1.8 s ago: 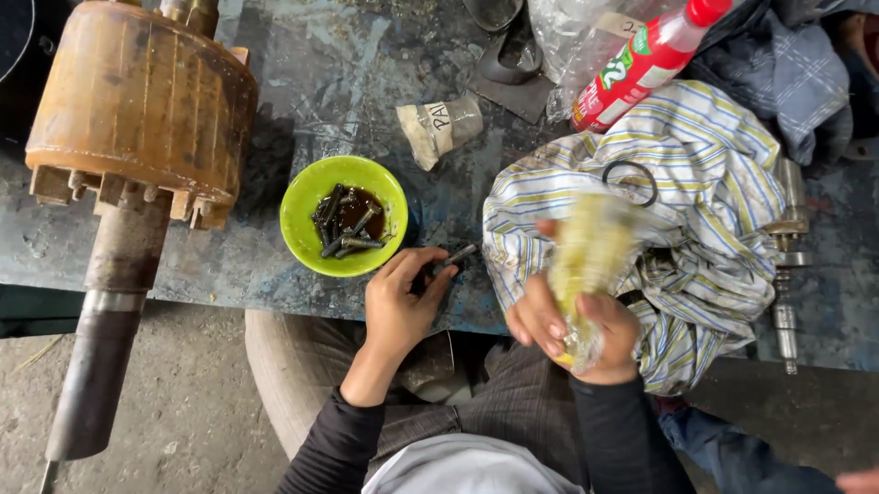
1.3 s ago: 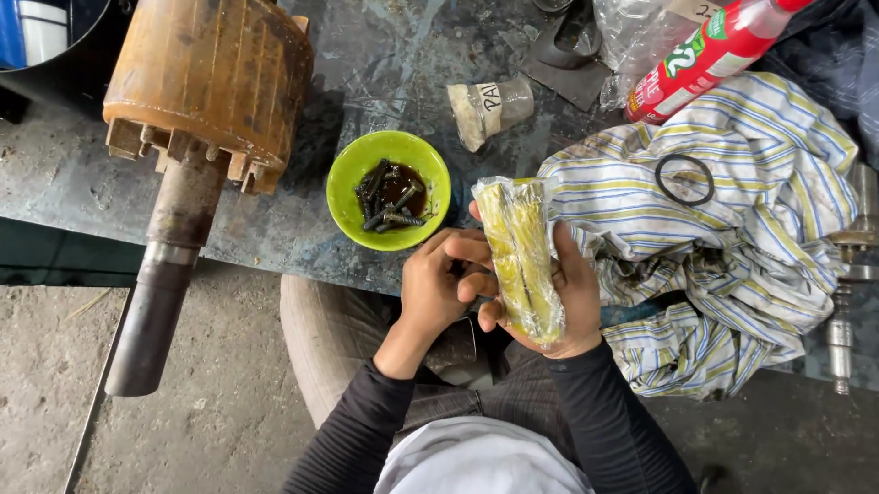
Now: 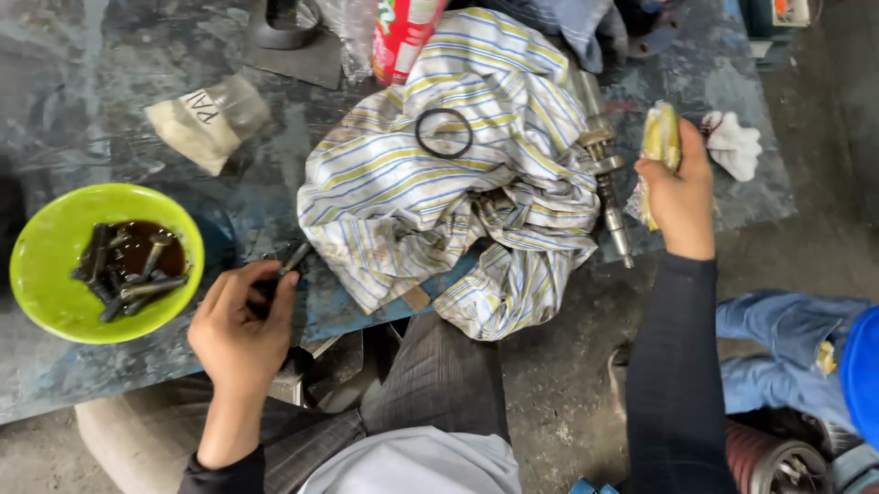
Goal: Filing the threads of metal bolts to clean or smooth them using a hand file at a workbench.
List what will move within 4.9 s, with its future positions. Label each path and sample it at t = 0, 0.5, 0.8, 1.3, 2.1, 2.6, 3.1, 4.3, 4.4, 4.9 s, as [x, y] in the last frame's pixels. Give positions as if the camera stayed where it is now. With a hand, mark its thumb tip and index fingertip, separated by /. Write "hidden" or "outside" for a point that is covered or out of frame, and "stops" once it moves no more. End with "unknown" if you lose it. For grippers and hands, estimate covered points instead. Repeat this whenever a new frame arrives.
yellow plastic-wrapped packet: [659, 158] [614, 182] [463, 327] stops
threaded metal bolt: [291, 261] [281, 274] [266, 276] [267, 274] [267, 282] [265, 282] [264, 281] [259, 277] [263, 275] [280, 279]
wooden-handled wire brush: [415, 296] [415, 296] [398, 266] [369, 214] [297, 267] [278, 260] [270, 245] [341, 266] [358, 250] [320, 275]
striped white cloth: [460, 178] [460, 178] [446, 191] [467, 176] [449, 186] stops
left hand: [291, 276]/[277, 271] [281, 284]/[271, 272] [269, 288]/[256, 280] [270, 290]/[256, 279] [270, 285]/[263, 285] [266, 287]/[267, 286] [263, 286]/[263, 286] [253, 291]/[257, 285] [249, 289]/[252, 280] [287, 283]/[277, 281]
right hand: [641, 161]/[673, 120] [604, 178]/[602, 175] [350, 304]/[331, 288] [391, 247]/[400, 220] [313, 307]/[290, 280] [300, 302]/[272, 276] [293, 291]/[266, 264] [351, 295]/[334, 269] [372, 284]/[355, 257] [331, 308]/[316, 287]

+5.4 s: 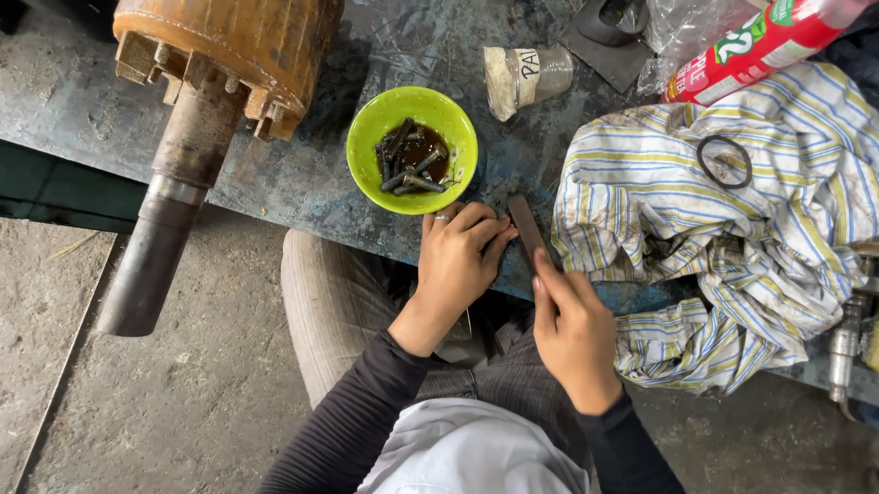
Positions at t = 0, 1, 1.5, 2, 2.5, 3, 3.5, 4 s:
wooden-handled wire brush: [533, 243] [546, 237] [555, 239] [526, 247] [516, 238] [513, 206] [550, 273] [519, 263]
left hand: [515, 230]/[508, 224] [525, 236]/[511, 235] [524, 234]/[510, 235] [498, 234]/[496, 226] [491, 235]/[495, 231] [493, 240]/[498, 240] [494, 234]/[499, 232] [495, 227]/[493, 224]
right hand: [539, 278]/[532, 251] [553, 275]/[548, 247] [559, 275]/[556, 248] [540, 284]/[533, 257] [527, 278]/[520, 248] [521, 243]/[516, 215] [557, 320]/[553, 285] [518, 314]/[522, 274]

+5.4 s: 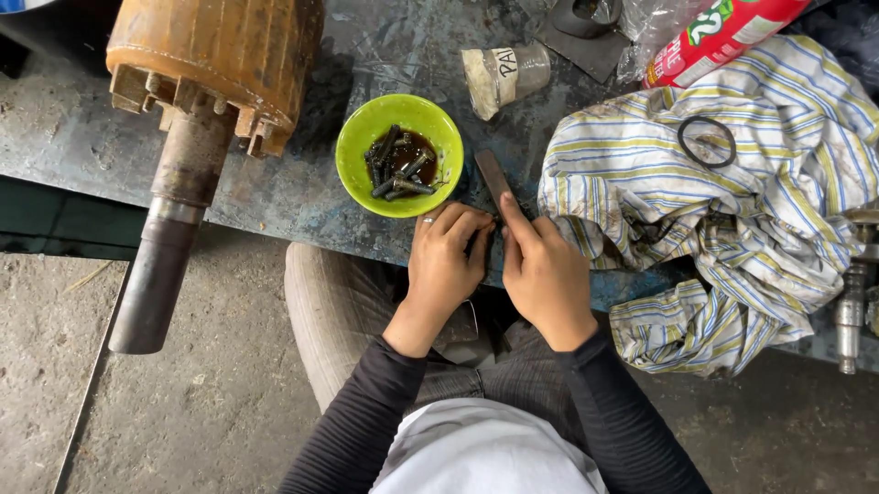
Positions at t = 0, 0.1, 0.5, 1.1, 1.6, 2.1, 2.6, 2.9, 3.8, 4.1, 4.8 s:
wooden-handled wire brush: [503, 198] [510, 211] [527, 244] [549, 255] [514, 235] [517, 207] [521, 197] [527, 250] [541, 231] [526, 226] [549, 245]
right hand: [511, 235]/[502, 203] [519, 249]/[510, 214] [535, 283]/[530, 244] [557, 301]/[550, 264] [523, 276]/[516, 241] [520, 251]/[515, 215] [525, 232]/[521, 199] [533, 289]/[530, 249] [547, 280]/[548, 239] [531, 267]/[525, 235] [560, 287]/[557, 248]

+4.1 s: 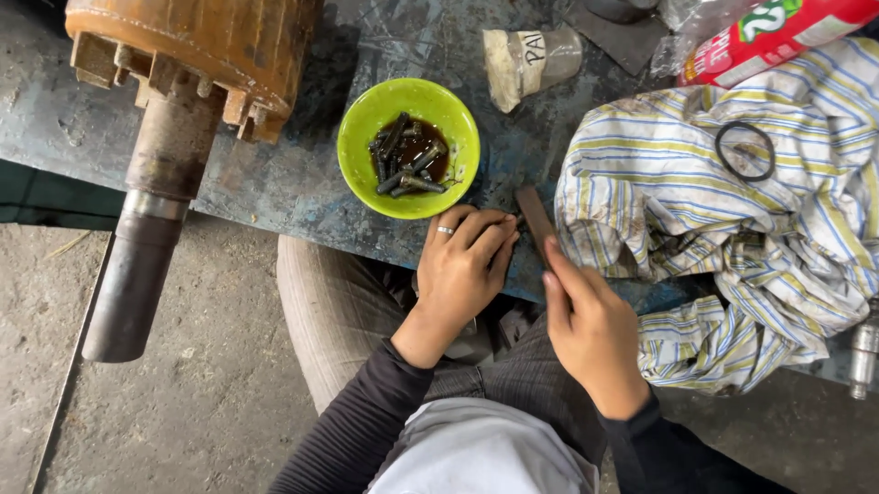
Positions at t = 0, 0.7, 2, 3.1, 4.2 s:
wooden-handled wire brush: [544, 235] [562, 251] [548, 225] [542, 249] [557, 259]
right hand: [547, 279]/[542, 244] [575, 301]/[575, 259] [550, 269]/[547, 233] [551, 276]/[547, 237] [561, 292]/[554, 255]

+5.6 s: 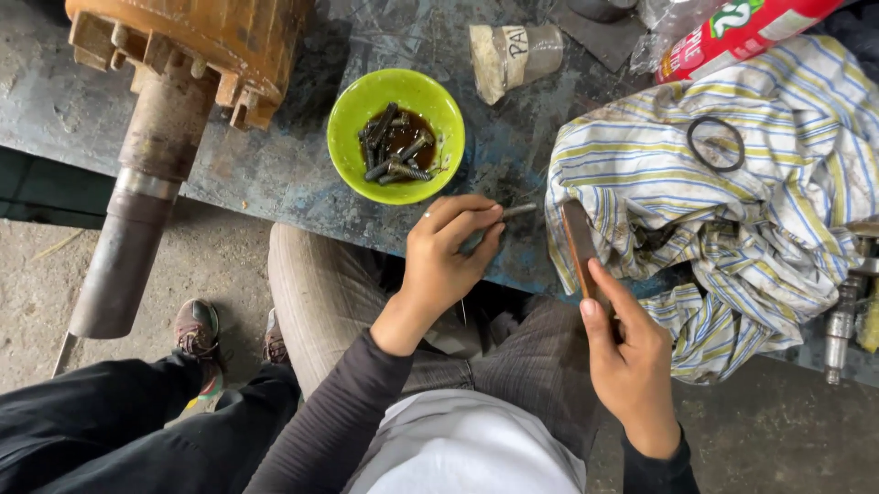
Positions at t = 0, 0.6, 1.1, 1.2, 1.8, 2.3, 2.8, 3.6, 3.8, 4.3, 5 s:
threaded metal bolt: [515, 211] [563, 241] [578, 268] [579, 271] [582, 288] [588, 311] [582, 306] [574, 305] [575, 304] [578, 316] [559, 301]
wooden-handled wire brush: [584, 254] [566, 247] stops
left hand: [500, 226]/[499, 218] [547, 267]/[534, 242] [559, 302]/[535, 281] [559, 306]/[534, 286] [555, 319]/[530, 304] [541, 337]/[549, 339] [546, 328]/[556, 329] [570, 331]/[555, 274] [562, 332]/[565, 290] [561, 348]/[568, 312] [546, 332]/[544, 310]
right hand: [586, 313]/[592, 266] [567, 252]/[578, 213] [605, 265]/[590, 249] [606, 269]/[592, 251] [635, 284]/[595, 262] [624, 326]/[597, 288] [614, 318]/[592, 284] [608, 313]/[587, 288] [611, 314]/[588, 290] [590, 325]/[585, 288] [608, 303]/[582, 264]

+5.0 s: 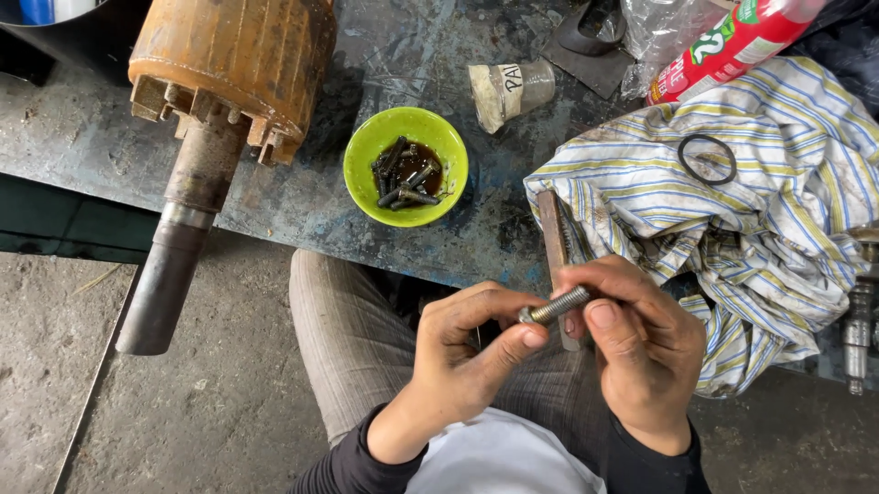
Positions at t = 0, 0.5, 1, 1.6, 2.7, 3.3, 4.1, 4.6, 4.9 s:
threaded metal bolt: [555, 306] [479, 273] [488, 263] [593, 232] [594, 228] [619, 204] hidden hidden hidden
wooden-handled wire brush: [558, 261] [548, 248] [499, 173] stops
striped white cloth: [706, 220] [706, 220] [715, 223] [762, 229] [744, 223] [743, 217] [748, 217] stops
left hand: [542, 333]/[542, 315] [465, 286]/[481, 281] [474, 274]/[492, 276] [602, 227]/[615, 218] [586, 227]/[585, 224] [584, 226]/[590, 220] [612, 219]/[597, 210] [624, 213]/[591, 232] [631, 224]/[620, 222]
right hand: [600, 306]/[576, 272] [548, 291]/[565, 264] [555, 235]/[565, 216] [614, 244]/[618, 227] [609, 223]/[595, 216] [619, 215]/[615, 206] [604, 230]/[597, 223] [625, 224]/[608, 242] [647, 216]/[626, 227]

